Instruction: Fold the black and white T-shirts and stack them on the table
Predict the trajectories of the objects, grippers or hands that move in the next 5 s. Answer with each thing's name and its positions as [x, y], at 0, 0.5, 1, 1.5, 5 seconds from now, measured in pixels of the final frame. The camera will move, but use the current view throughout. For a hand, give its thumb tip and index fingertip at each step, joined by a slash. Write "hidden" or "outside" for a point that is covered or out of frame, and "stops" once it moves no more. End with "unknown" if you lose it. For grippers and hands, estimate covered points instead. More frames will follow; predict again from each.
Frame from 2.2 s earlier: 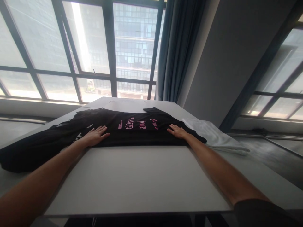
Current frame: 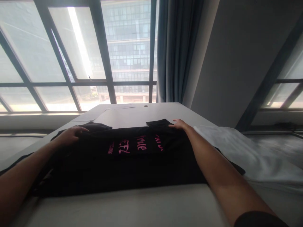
black T-shirt with pink lettering: [128, 156] [130, 157] [129, 159] [132, 158] [139, 156]
right hand: [169, 126]/[172, 121] [184, 124]/[181, 114] [179, 128]/[179, 123] [191, 140]/[196, 143] [173, 139]/[173, 132]

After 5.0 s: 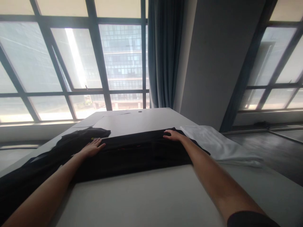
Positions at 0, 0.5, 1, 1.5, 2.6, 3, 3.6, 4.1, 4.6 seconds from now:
black T-shirt with pink lettering: [135, 153] [134, 152] [132, 153] [130, 152] [129, 153] [127, 149] [127, 147] [128, 148] [146, 157]
right hand: [163, 136]/[164, 132] [157, 134]/[157, 131] [148, 141]/[147, 138] [166, 137]/[179, 131] [166, 124]/[163, 122] [142, 118]/[146, 114] [138, 140]/[145, 136] [138, 155]/[137, 153] [170, 155]/[168, 152]

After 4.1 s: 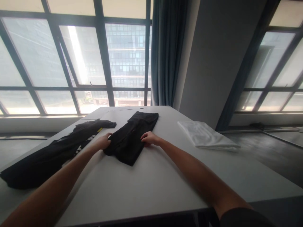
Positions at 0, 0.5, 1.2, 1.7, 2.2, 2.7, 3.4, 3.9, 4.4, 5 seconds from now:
black T-shirt with pink lettering: [133, 136] [148, 142] [150, 144] [150, 145] [151, 143] [150, 146] [149, 145] [146, 137] stops
left hand: [110, 141]/[112, 135] [133, 159]/[136, 154] [133, 164]/[136, 161] [125, 168]/[133, 165] [132, 163]/[136, 162] [127, 165]/[135, 160] [127, 155]/[136, 154] [129, 140]/[128, 139] [131, 142]/[130, 136] [130, 142]/[129, 135]
right hand: [141, 141]/[141, 139] [167, 141]/[166, 140] [169, 149]/[167, 146] [175, 150]/[175, 147] [174, 149]/[167, 142] [176, 144]/[170, 141] [172, 150]/[166, 148] [162, 136]/[163, 139] [161, 137]/[161, 131] [165, 139]/[164, 134]

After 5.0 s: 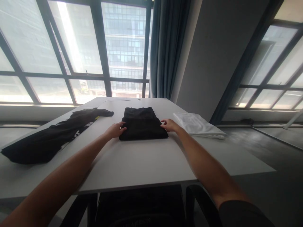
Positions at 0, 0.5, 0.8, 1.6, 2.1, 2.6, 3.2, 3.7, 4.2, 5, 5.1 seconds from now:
left hand: [127, 129]/[126, 123] [127, 135]/[127, 131] [127, 137]/[129, 129] [126, 139]/[126, 135] [122, 146]/[122, 141] [125, 129]/[124, 123] [123, 124]/[124, 119] [144, 136]/[145, 131] [135, 132]/[131, 126] [131, 129]/[130, 124] [130, 129]/[129, 125]
right hand: [160, 127]/[160, 123] [162, 132]/[158, 127] [163, 129]/[159, 126] [165, 137]/[163, 134] [167, 141]/[170, 135] [159, 126]/[159, 123] [157, 122]/[158, 118] [140, 131]/[140, 126] [144, 128]/[147, 124] [149, 126]/[151, 122] [151, 126]/[152, 123]

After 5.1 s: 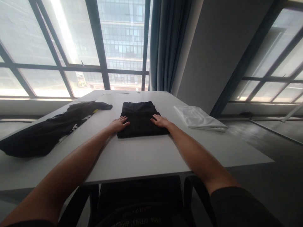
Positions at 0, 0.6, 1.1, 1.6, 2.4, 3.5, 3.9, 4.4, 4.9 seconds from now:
black T-shirt with pink lettering: [141, 120] [142, 120] [142, 116] [140, 122] [139, 123] [140, 121] [139, 121] [139, 127] [138, 130]
left hand: [129, 122]/[128, 118] [118, 134]/[125, 123] [124, 122]/[123, 125] [126, 125]/[122, 127] [124, 120]/[121, 112] [123, 123]/[121, 118] [124, 123]/[123, 118] [119, 133]/[123, 124] [123, 121]/[117, 114]
right hand: [150, 119]/[152, 116] [165, 126]/[159, 116] [161, 120]/[159, 120] [157, 116]/[158, 118] [154, 120]/[153, 114] [157, 117]/[158, 113] [156, 116]/[157, 112] [160, 129]/[160, 124] [153, 119]/[156, 114]

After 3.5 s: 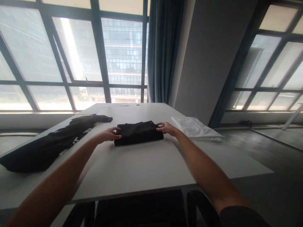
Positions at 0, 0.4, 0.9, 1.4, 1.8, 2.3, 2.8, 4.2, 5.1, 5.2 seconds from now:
black T-shirt with pink lettering: [138, 133] [138, 133] [137, 139] [137, 142] [137, 138] stops
left hand: [122, 136]/[121, 130] [123, 136]/[123, 130] [118, 146]/[122, 136] [122, 133]/[116, 127] [119, 128]/[119, 125] [138, 139]/[139, 135] [127, 134]/[123, 129] [117, 127]/[119, 126] [117, 129]/[118, 130] [119, 128]/[120, 129]
right hand: [155, 129]/[155, 125] [154, 128]/[155, 124] [159, 141]/[158, 136] [151, 130]/[154, 126] [153, 124]/[152, 123] [137, 136]/[136, 130] unknown

